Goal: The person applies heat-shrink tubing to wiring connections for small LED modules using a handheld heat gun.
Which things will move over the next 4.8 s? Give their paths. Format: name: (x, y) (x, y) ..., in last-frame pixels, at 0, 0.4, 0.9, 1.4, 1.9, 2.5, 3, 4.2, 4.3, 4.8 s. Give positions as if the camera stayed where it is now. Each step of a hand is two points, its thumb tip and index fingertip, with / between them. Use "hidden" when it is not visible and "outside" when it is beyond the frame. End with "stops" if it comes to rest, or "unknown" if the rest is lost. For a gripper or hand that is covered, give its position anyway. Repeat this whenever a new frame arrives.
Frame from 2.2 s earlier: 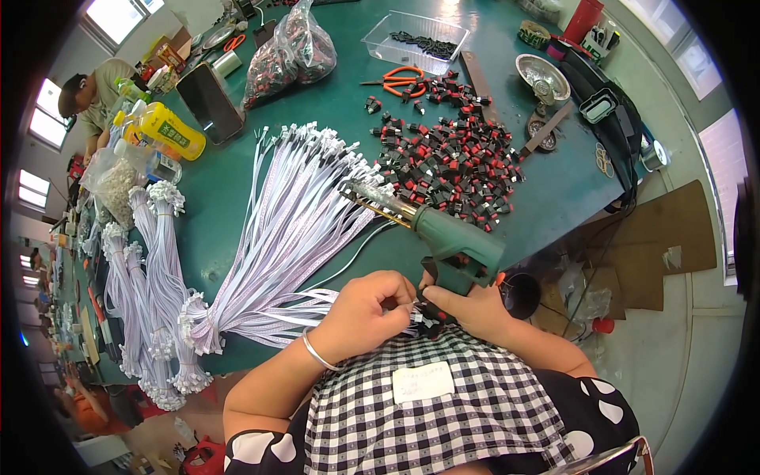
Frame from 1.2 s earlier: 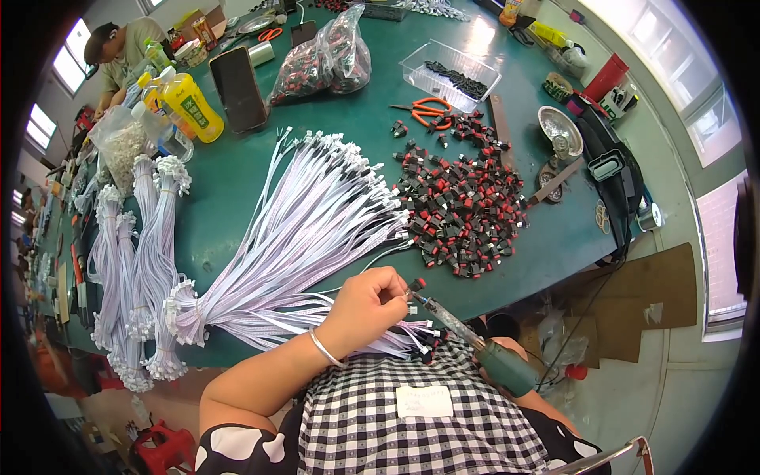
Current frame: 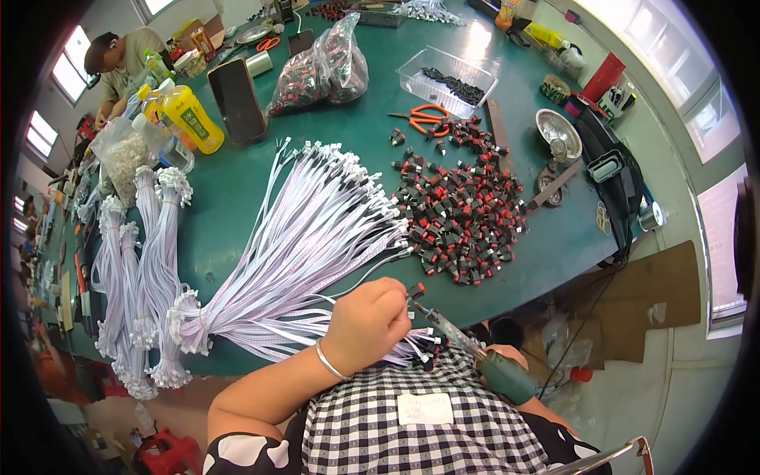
green soldering gun: (496, 368) (516, 328) (454, 264) (452, 263) (464, 263) (457, 266) (443, 267) (497, 365) (493, 364) (487, 363)
white ribbon cable with red-and-black switch: (408, 297) (408, 313) (408, 325) hidden hidden hidden hidden hidden hidden hidden
white ribbon cable with red-and-black switch: hidden hidden hidden hidden (397, 334) (401, 332) (405, 320) (405, 289) stops
left hand: (400, 310)/(396, 308) (401, 324)/(398, 322) (397, 328)/(402, 326) (385, 341)/(393, 333) (398, 317)/(400, 331) (392, 341)/(391, 334) (397, 329)/(393, 324) (401, 301)/(393, 299) stops
right hand: (476, 375)/(488, 352) (493, 348)/(490, 318) (427, 314)/(428, 303) (428, 311)/(429, 303) (437, 310)/(436, 299) (432, 312)/(433, 302) (422, 314)/(426, 303) (474, 375)/(483, 355) stops

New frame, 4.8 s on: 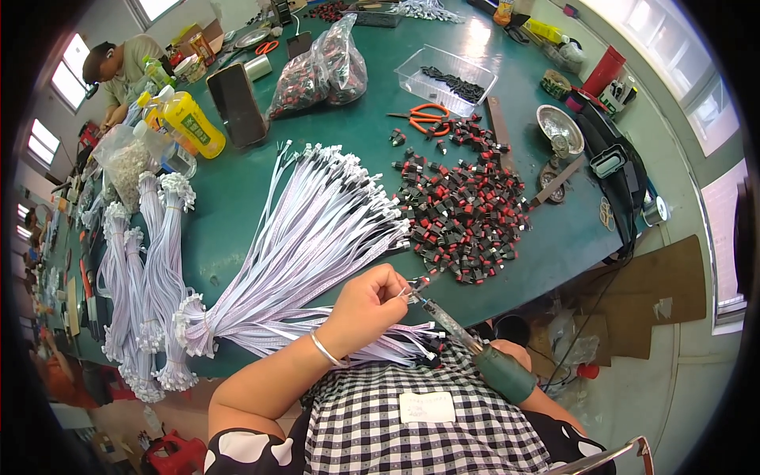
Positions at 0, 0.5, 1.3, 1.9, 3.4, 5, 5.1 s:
green soldering gun: (492, 362) (527, 316) (454, 247) (446, 270) (452, 281) (502, 363) (500, 363)
white ribbon cable with red-and-black switch: (406, 290) (408, 291) (400, 315) (399, 326) (413, 328) (407, 295) (407, 296)
left hand: (403, 301)/(395, 299) (403, 306)/(394, 303) (400, 324)/(389, 312) (396, 326)/(396, 317) (400, 332)/(403, 325) (403, 304)/(400, 301) (403, 303)/(399, 302)
right hand: (475, 373)/(484, 349) (494, 337)/(495, 317) (428, 310)/(428, 294) (423, 322)/(427, 307) (428, 323)/(432, 299) (485, 374)/(490, 355) (484, 375)/(490, 355)

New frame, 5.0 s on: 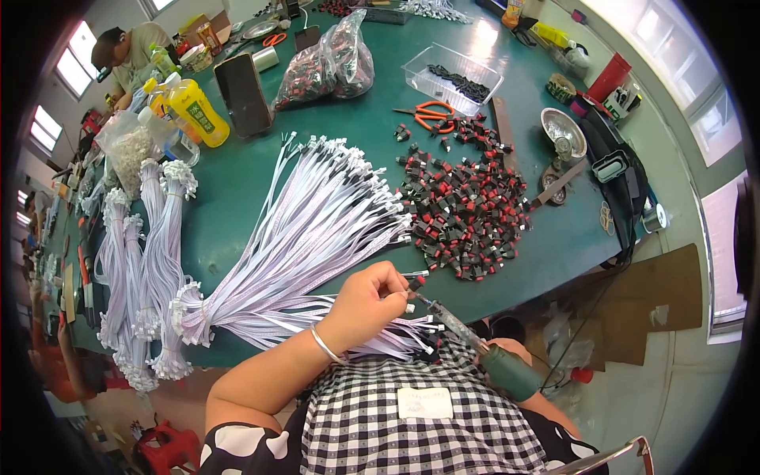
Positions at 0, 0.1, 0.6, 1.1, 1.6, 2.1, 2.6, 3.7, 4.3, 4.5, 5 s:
green soldering gun: (499, 362) (497, 362) (491, 360) (530, 350) (466, 293) (463, 305) (468, 302) (529, 247) (529, 245) (524, 249) (515, 246)
white ribbon cable with red-and-black switch: (407, 290) (407, 290) (409, 292) (410, 300) (413, 324) (419, 332) (420, 334) hidden hidden hidden hidden
white ribbon cable with connector: hidden hidden hidden hidden hidden hidden hidden hidden (410, 318) (408, 316) (412, 297)
left hand: (404, 298)/(400, 295) (404, 298)/(400, 296) (404, 301)/(401, 297) (404, 305)/(400, 303) (404, 329)/(401, 315) (406, 333)/(408, 325) (416, 333)/(415, 328) (464, 298)/(470, 270) (397, 323)/(402, 313) (396, 315)/(399, 307) (396, 300)/(399, 295)
right hand: (481, 372)/(487, 354) (481, 373)/(487, 353) (472, 370)/(481, 350) (506, 353)/(498, 333) (435, 331)/(430, 312) (437, 341)/(436, 317) (439, 337)/(435, 317) (470, 304)/(498, 257) (485, 297)/(497, 267) (477, 305)/(488, 271) (475, 305)/(492, 259)

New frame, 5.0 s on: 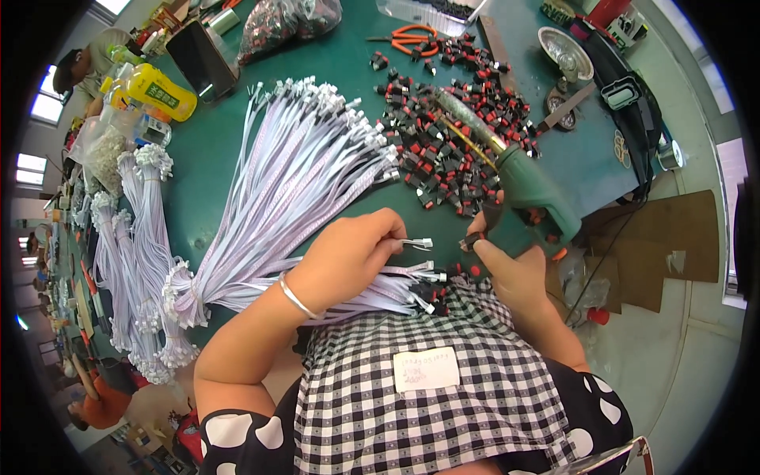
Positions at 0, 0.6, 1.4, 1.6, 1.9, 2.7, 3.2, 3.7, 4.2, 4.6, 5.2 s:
green soldering gun: (521, 176) (482, 183) (455, 186) (457, 184) (509, 231) (503, 301) (519, 298) (474, 185) (451, 185) (454, 195) (463, 218)
white ribbon cable with connector: (406, 242) (392, 258) (393, 266) (394, 264) (391, 242) (387, 222) (387, 222) (391, 241) (385, 258) (385, 260) (400, 249)
red-and-black push switch: (471, 240) (440, 249) (427, 257) (428, 257) (421, 236) (416, 214) (417, 215) (434, 239) (423, 245) (423, 248) (422, 253)
left hand: (389, 248)/(393, 242) (391, 270)/(398, 251) (411, 273)/(399, 267) (406, 265)/(402, 263) (401, 245)/(394, 246) (399, 226)/(393, 228) (399, 226)/(393, 229) (397, 249)/(391, 245) (402, 264)/(392, 231) (409, 261)/(397, 225) (405, 258)/(402, 252)
right hand: (480, 247)/(496, 193) (444, 262)/(445, 232) (426, 257)/(432, 247) (430, 254)/(435, 242) (469, 266)/(479, 227) (481, 311)/(491, 285) (496, 307)/(504, 276) (435, 240)/(437, 220) (422, 241)/(425, 235) (425, 247)/(430, 235) (430, 255)/(437, 230)

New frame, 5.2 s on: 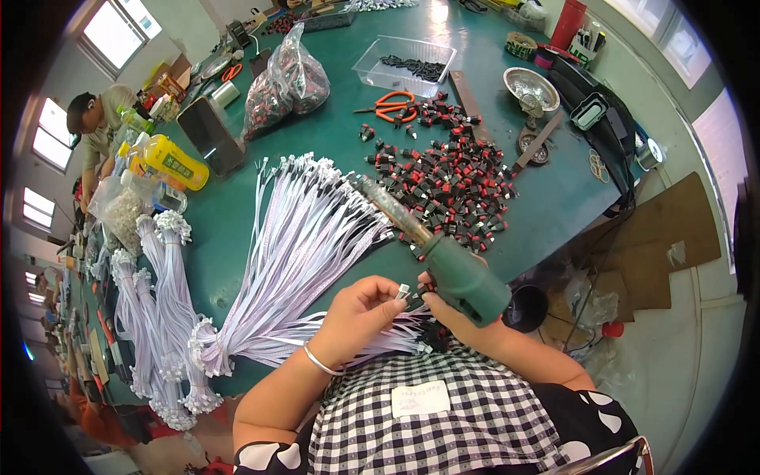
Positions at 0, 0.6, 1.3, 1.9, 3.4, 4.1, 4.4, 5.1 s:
green soldering gun: (450, 264) (444, 287) (515, 346) (511, 337) (466, 265) (468, 263) (559, 163) (413, 172)
white ribbon cable with connector: (399, 297) (405, 302) (400, 281) (399, 278) (419, 304) (416, 304) (423, 309) (421, 300)
red-and-black push switch: (418, 298) (418, 300) (414, 271) (414, 269) (437, 306) (436, 306) (442, 298) (442, 294)
left hand: (404, 305)/(401, 300) (407, 308)/(404, 305) (404, 287)/(395, 286) (403, 283)/(394, 284) (416, 310)/(410, 307) (416, 310)/(410, 307) (418, 326)/(415, 321) (423, 330)/(422, 315)
right hand: (426, 299)/(429, 277) (428, 300)/(422, 290) (493, 352)/(497, 326) (488, 348)/(494, 326) (437, 317)/(441, 297) (439, 310)/(441, 290) (522, 209)/(521, 201) (450, 184)/(432, 162)

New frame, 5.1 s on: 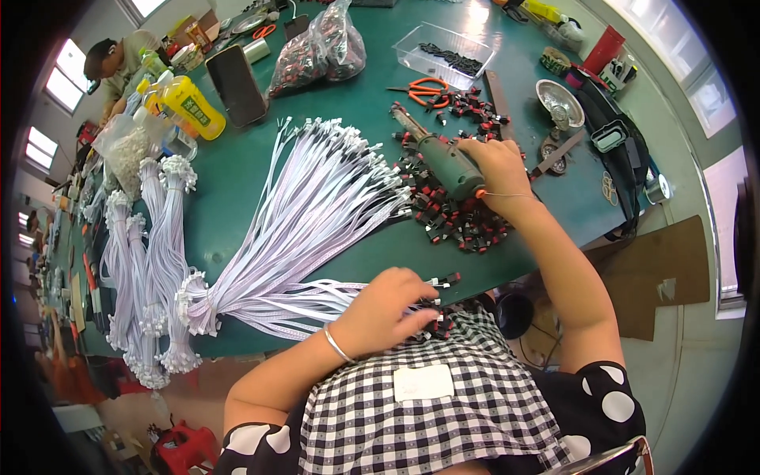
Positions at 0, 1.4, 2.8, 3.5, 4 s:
green soldering gun: (441, 157) (484, 230) (503, 334) (497, 329) (530, 261)
white ribbon cable with connector: hidden (408, 283) (408, 254) (408, 251) (410, 264)
red-and-black push switch: hidden (445, 284) (425, 248) (424, 244) (428, 260)
left hand: (428, 313)/(429, 297) (408, 295)/(409, 281) (411, 255)/(406, 258) (413, 251)/(407, 256) (412, 267)/(405, 269)
right hand: (473, 175)/(462, 151) (448, 294)/(457, 248) (482, 344)/(491, 313) (474, 345)/(488, 315) (496, 297)/(496, 259)

